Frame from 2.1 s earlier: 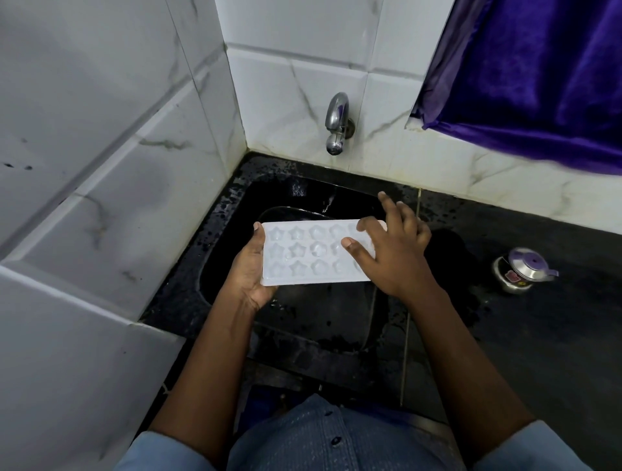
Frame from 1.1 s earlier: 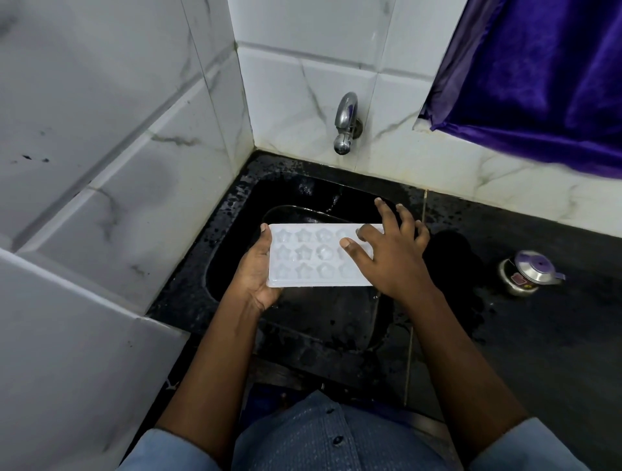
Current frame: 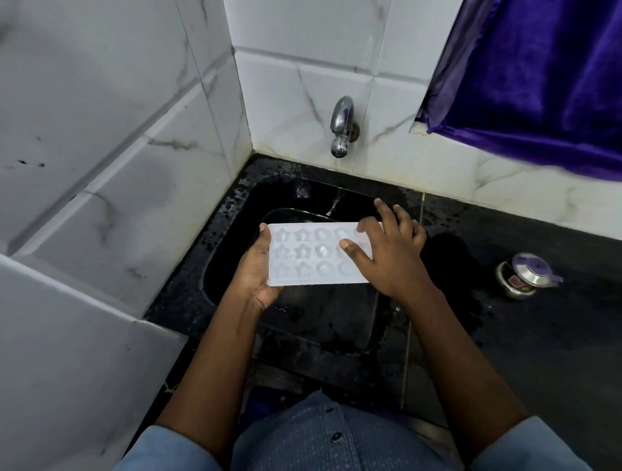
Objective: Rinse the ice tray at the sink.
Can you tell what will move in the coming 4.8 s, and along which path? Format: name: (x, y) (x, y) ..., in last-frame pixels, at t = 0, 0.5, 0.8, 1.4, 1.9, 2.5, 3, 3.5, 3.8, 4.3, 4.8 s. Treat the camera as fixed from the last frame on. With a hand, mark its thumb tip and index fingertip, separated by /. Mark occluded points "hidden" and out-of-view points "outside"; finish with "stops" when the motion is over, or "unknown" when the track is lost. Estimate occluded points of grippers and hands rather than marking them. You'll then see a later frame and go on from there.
white plastic ice tray: (331, 253) (330, 255) (328, 257) (325, 260) (326, 261) (328, 264) stops
left hand: (267, 223)/(301, 234) (260, 226)/(298, 236) (257, 229)/(294, 239) (253, 233)/(291, 244) (257, 232)/(297, 244) (259, 236)/(297, 246) stops
right hand: (346, 240)/(358, 236) (325, 245)/(335, 239) (320, 245)/(331, 245) (316, 249)/(328, 245) (301, 252)/(310, 245) (300, 252)/(311, 251) (294, 255)/(308, 249) (279, 257)/(292, 253) (277, 257)/(290, 251) (270, 259)/(276, 253) (264, 261)/(271, 249)

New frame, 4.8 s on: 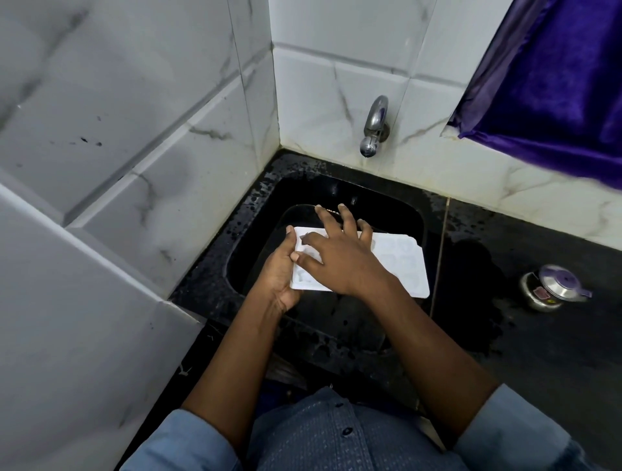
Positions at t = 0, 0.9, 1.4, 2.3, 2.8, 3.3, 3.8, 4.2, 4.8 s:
right hand: (295, 251)/(300, 241) (283, 278)/(294, 259) (279, 287)/(293, 263) (298, 280)/(311, 265) (297, 281)/(310, 267) (295, 273)/(311, 267) (298, 272)/(313, 266) (303, 268)/(321, 270) (307, 273)/(324, 269)

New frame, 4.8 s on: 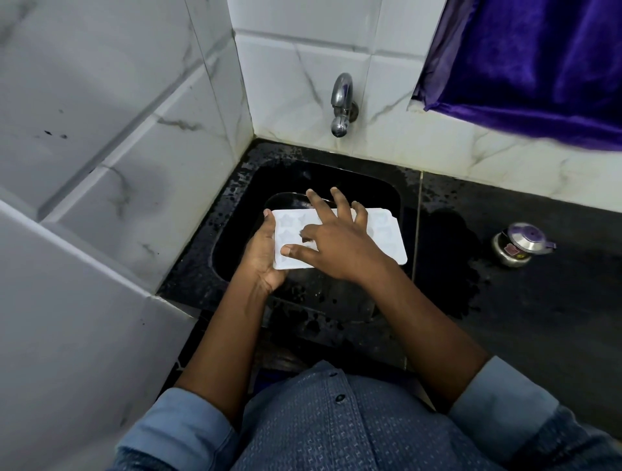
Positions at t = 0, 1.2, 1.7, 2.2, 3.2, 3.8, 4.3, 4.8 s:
right hand: (284, 246)/(303, 244) (313, 276)/(317, 237) (315, 275)/(321, 242) (311, 270)/(318, 237) (310, 271)/(318, 238) (308, 261)/(317, 238) (326, 249)/(338, 233) (324, 252)/(336, 241)

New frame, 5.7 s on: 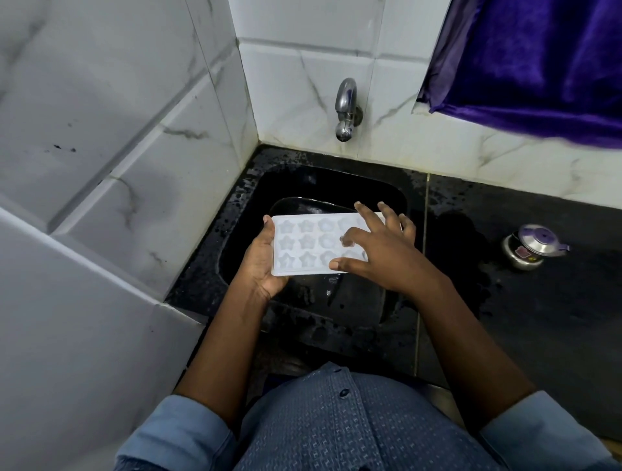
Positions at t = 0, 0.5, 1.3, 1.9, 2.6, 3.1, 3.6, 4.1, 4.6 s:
right hand: (332, 261)/(342, 247) (333, 260)/(346, 252) (330, 251)/(344, 255) (331, 251)/(339, 246) (357, 242)/(366, 240) (354, 247)/(369, 249) (357, 244)/(369, 246) (357, 243)/(365, 246) (356, 242)/(364, 252)

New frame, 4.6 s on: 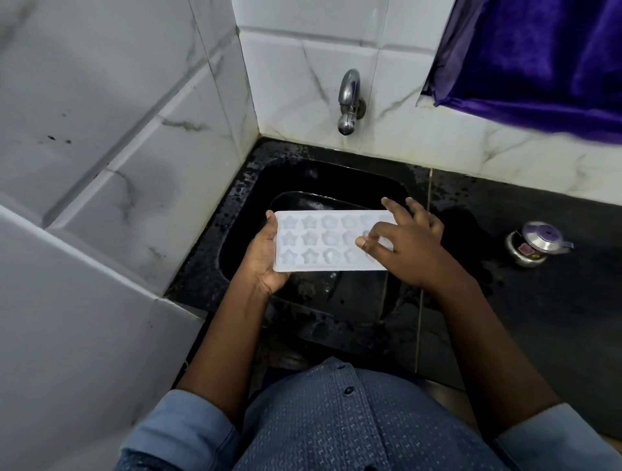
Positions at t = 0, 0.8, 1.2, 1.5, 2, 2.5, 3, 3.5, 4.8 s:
right hand: (359, 239)/(367, 248) (374, 244)/(384, 245) (373, 243)/(383, 246) (375, 244)/(386, 250) (379, 236)/(388, 250) (377, 257)/(382, 228) (376, 261)/(383, 251) (372, 261)/(383, 264) (354, 257)/(363, 259)

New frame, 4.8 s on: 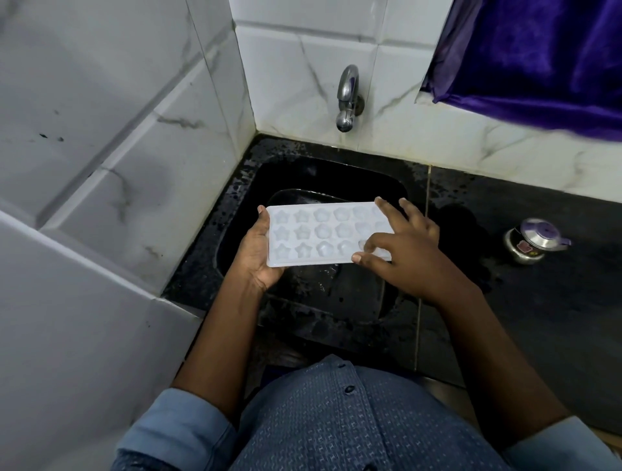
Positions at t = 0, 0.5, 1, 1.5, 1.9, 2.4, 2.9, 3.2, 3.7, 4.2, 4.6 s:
right hand: (355, 256)/(364, 257) (353, 251)/(361, 257) (355, 247)/(360, 256) (355, 245)/(359, 254) (339, 263)/(341, 251) (331, 257)/(340, 252) (335, 255)/(340, 250) (334, 254)/(342, 254) (332, 260)/(340, 261) (322, 275)/(327, 261) (316, 270)/(322, 261)

